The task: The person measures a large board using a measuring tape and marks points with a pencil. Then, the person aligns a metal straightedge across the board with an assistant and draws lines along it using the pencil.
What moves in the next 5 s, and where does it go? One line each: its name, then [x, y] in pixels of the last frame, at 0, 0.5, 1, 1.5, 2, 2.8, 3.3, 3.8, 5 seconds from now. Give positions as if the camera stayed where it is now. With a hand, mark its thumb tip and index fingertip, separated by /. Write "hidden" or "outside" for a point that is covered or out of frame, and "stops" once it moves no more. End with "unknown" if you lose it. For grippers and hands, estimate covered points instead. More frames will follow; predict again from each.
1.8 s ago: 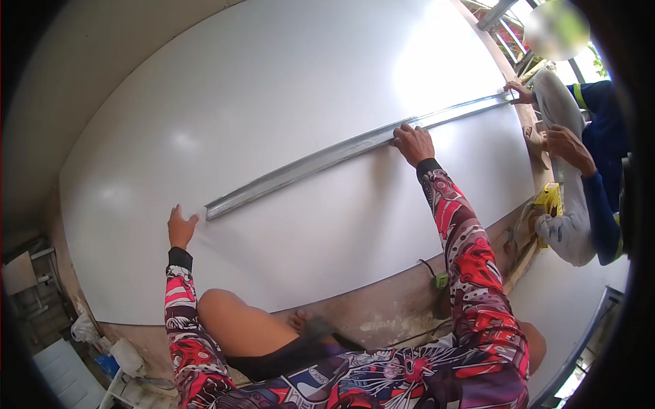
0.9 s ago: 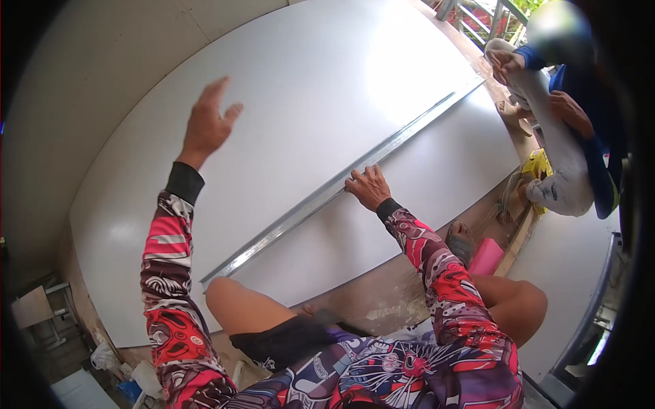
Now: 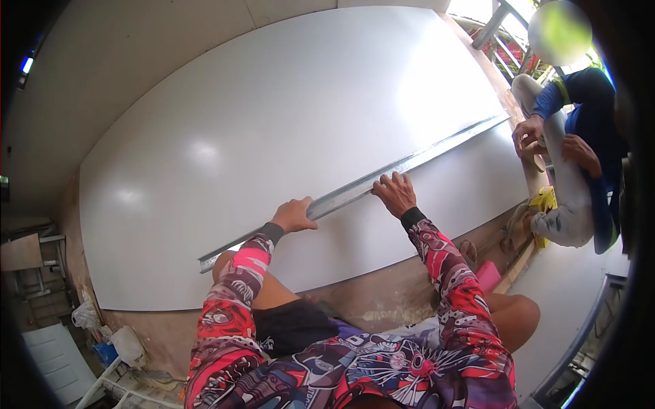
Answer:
long metal straightedge: [363, 186] [363, 197] [383, 205] [395, 185] stops
left hand: [316, 226]/[307, 207] [318, 238]/[310, 217] [350, 184]/[341, 164] [341, 161]/[327, 145] [337, 154]/[327, 139] [348, 186]/[338, 169] [341, 158]/[330, 143] [341, 147]/[330, 136] outside
right hand: [379, 191]/[379, 189] [382, 201]/[380, 199] [386, 217]/[382, 211] [395, 201]/[392, 189] [469, 229]/[460, 214] [489, 269]/[481, 247] [489, 266]/[482, 244] [491, 271]/[485, 247] [493, 270]/[491, 249]

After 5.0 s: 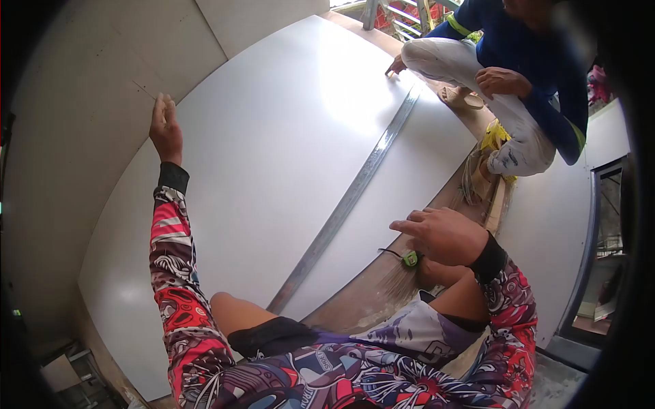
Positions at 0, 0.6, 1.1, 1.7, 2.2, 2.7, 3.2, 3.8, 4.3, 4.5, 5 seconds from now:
left hand: [176, 106]/[168, 99] [309, 283]/[306, 275] [303, 276]/[300, 270] [300, 278]/[297, 267] [296, 279]/[293, 268] [296, 273]/[292, 255] [292, 278]/[288, 261] [294, 273]/[291, 258] [314, 272]/[312, 264] [358, 281]/[360, 270] [408, 271]/[413, 267]
right hand: [410, 244]/[398, 226] [396, 251]/[384, 233] [396, 228]/[385, 206] [396, 235]/[385, 213] [389, 231]/[380, 210] [413, 185]/[417, 167] [383, 230]/[362, 203] [408, 200]/[399, 184] [446, 173]/[437, 155] [437, 189]/[428, 167] [421, 216]/[407, 188]

